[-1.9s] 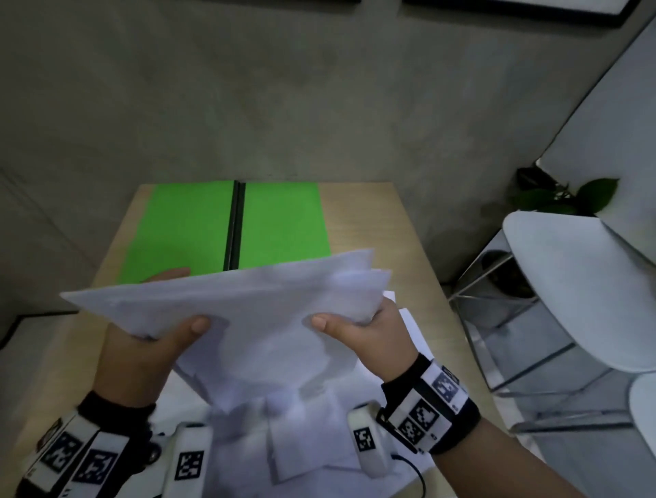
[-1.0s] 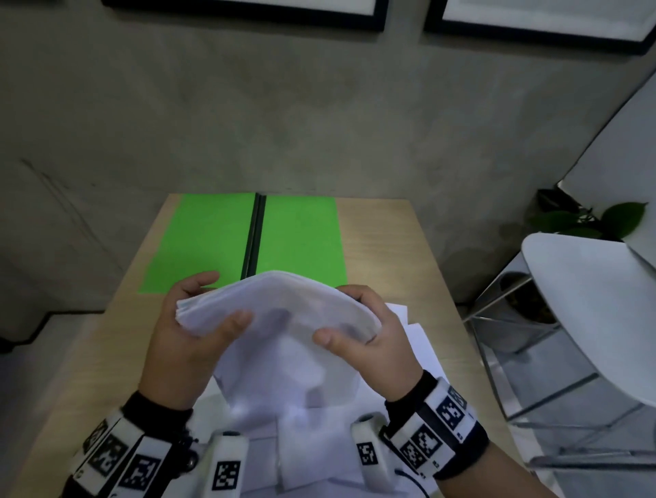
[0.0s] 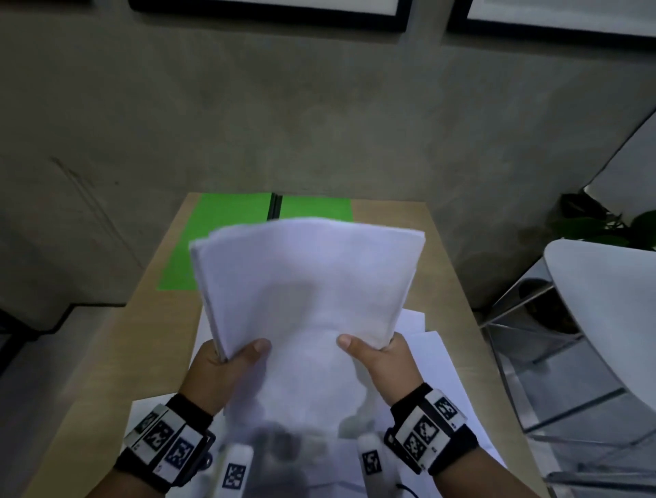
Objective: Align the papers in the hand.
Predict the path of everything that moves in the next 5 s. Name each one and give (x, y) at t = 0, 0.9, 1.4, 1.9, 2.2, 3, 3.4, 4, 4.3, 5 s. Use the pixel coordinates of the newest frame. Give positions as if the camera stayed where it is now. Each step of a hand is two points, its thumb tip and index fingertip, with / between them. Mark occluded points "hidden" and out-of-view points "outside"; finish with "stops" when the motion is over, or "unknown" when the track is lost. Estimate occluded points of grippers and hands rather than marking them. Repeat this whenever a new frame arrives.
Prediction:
stack of white paper: (305, 323) (149, 363) (151, 364) (169, 357) (161, 352) (141, 366) (149, 369) (167, 362) (192, 358) (299, 351)
loose white paper sheets: (344, 420) (349, 400) (349, 390) (366, 400) (370, 395) (324, 395) (330, 394) (332, 356) (360, 276) hidden
left hand: (267, 348)/(263, 338) (112, 388)/(102, 381) (105, 394)/(104, 394) (139, 383)/(130, 376) (130, 374)/(120, 365) (105, 380)/(107, 383) (109, 393)/(115, 383) (137, 379)/(123, 393) (163, 371)/(158, 379) (241, 347)/(258, 354)
right hand: (341, 339)/(343, 334) (359, 384)/(356, 335) (383, 358)/(388, 349) (386, 386)/(425, 376) (411, 381)/(420, 383) (352, 355)/(344, 331) (357, 363)/(354, 349) (379, 321)/(378, 317) (426, 270)/(411, 253) (340, 359)/(345, 325)

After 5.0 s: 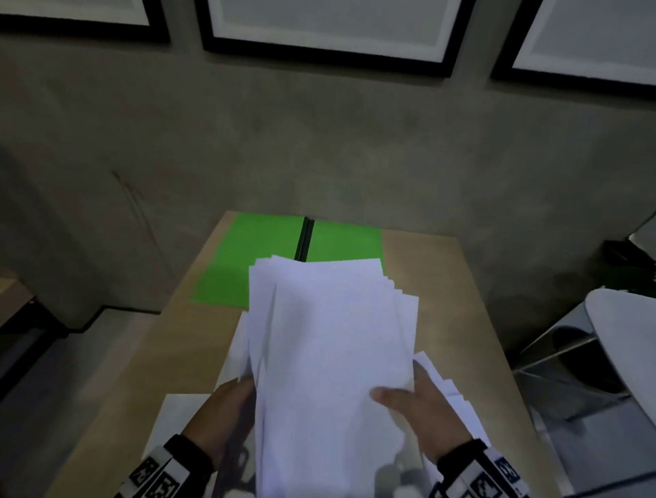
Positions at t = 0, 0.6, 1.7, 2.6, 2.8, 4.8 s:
stack of white paper: (330, 380) (339, 392) (432, 339) (486, 355) (478, 346) hidden
loose white paper sheets: (238, 359) (238, 359) (238, 359) (281, 405) (280, 413) hidden
left hand: (274, 370)/(289, 379) (294, 388)/(283, 329) (266, 383)/(270, 363) (233, 363)/(234, 362) (233, 389)/(225, 387) unknown
right hand: (372, 394)/(377, 358) (380, 382)/(390, 365) (452, 354)/(466, 357) (500, 382)/(521, 387) (484, 372)/(511, 378) unknown

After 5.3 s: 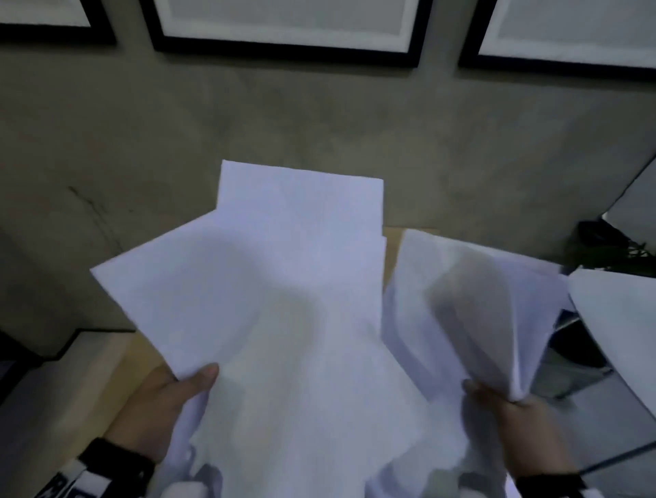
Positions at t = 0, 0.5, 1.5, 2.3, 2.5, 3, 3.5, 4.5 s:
stack of white paper: hidden (333, 375) (333, 373) (326, 376) (320, 380) (324, 384) (337, 364) (505, 350)
loose white paper sheets: (262, 390) (262, 390) hidden hidden hidden hidden hidden (303, 433)

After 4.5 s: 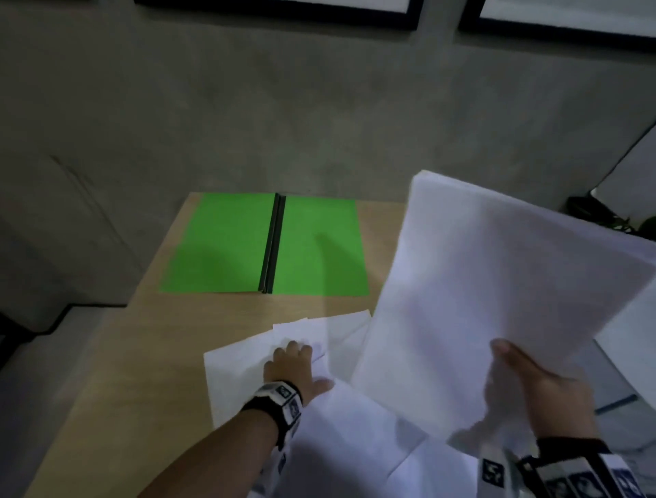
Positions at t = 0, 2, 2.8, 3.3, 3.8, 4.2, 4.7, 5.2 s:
stack of white paper: (492, 313) hidden (485, 283) (441, 317) (312, 340) (322, 313) (322, 329) (319, 324)
loose white paper sheets: (297, 395) hidden (287, 402) (240, 333) hidden hidden hidden hidden

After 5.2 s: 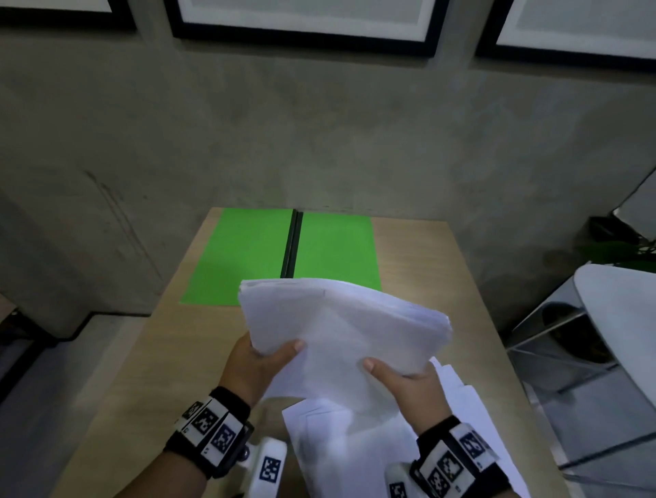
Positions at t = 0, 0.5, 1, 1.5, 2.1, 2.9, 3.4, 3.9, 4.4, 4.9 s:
stack of white paper: (338, 341) (333, 354) (246, 314) (171, 345) (179, 364) (190, 378) (219, 356) (310, 381) (323, 334) (329, 329)
loose white paper sheets: (379, 447) (379, 447) (379, 447) (379, 399) (373, 401) (346, 344) (229, 278) hidden hidden hidden
left hand: (300, 343)/(296, 336) (299, 379)/(290, 361) (221, 334)/(210, 341) (150, 373)/(141, 379) (150, 394)/(128, 378) (159, 399)/(152, 397) unknown
right hand: (365, 364)/(372, 354) (359, 378)/(364, 370) (379, 389)/(376, 358) (399, 410)/(387, 380) (374, 386)/(368, 365) (383, 336)/(387, 327) (335, 329)/(327, 301) (357, 368)/(352, 354) (363, 354)/(367, 332) (393, 327)/(385, 304)

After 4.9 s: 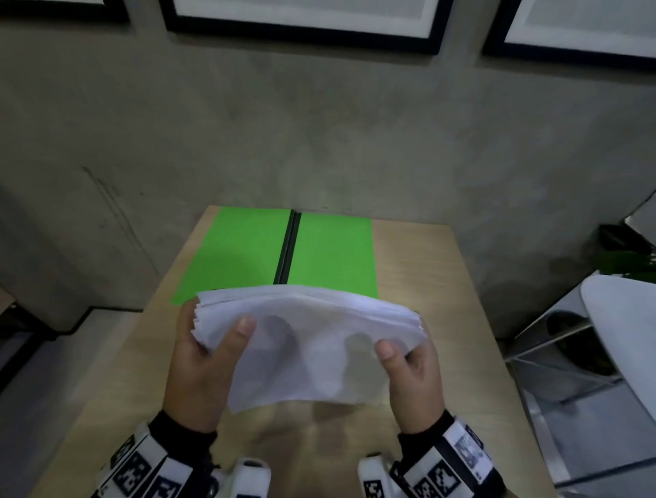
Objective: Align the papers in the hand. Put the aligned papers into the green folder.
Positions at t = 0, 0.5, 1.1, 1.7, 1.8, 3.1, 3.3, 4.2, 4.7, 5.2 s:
stack of white paper: (308, 347) (305, 344) (315, 350) (333, 344) (336, 343) (331, 381) (324, 387) (334, 341) (337, 333) (350, 335)
left hand: (249, 318)/(241, 295) (230, 290)/(240, 296) (281, 351)/(274, 333) (280, 373)/(269, 351) (257, 378)/(247, 358) (242, 391)/(243, 374) (252, 382)/(259, 373) (275, 315)/(255, 273) (301, 316)/(289, 292) (310, 338)/(293, 313)
right hand: (376, 348)/(372, 319) (359, 332)/(367, 304) (342, 360)/(355, 334) (351, 314)/(379, 319) (393, 301)/(418, 307) (405, 383)/(449, 347) (372, 371)/(395, 318) (440, 303)/(416, 297) (366, 348)/(374, 330) (369, 361)/(380, 343)

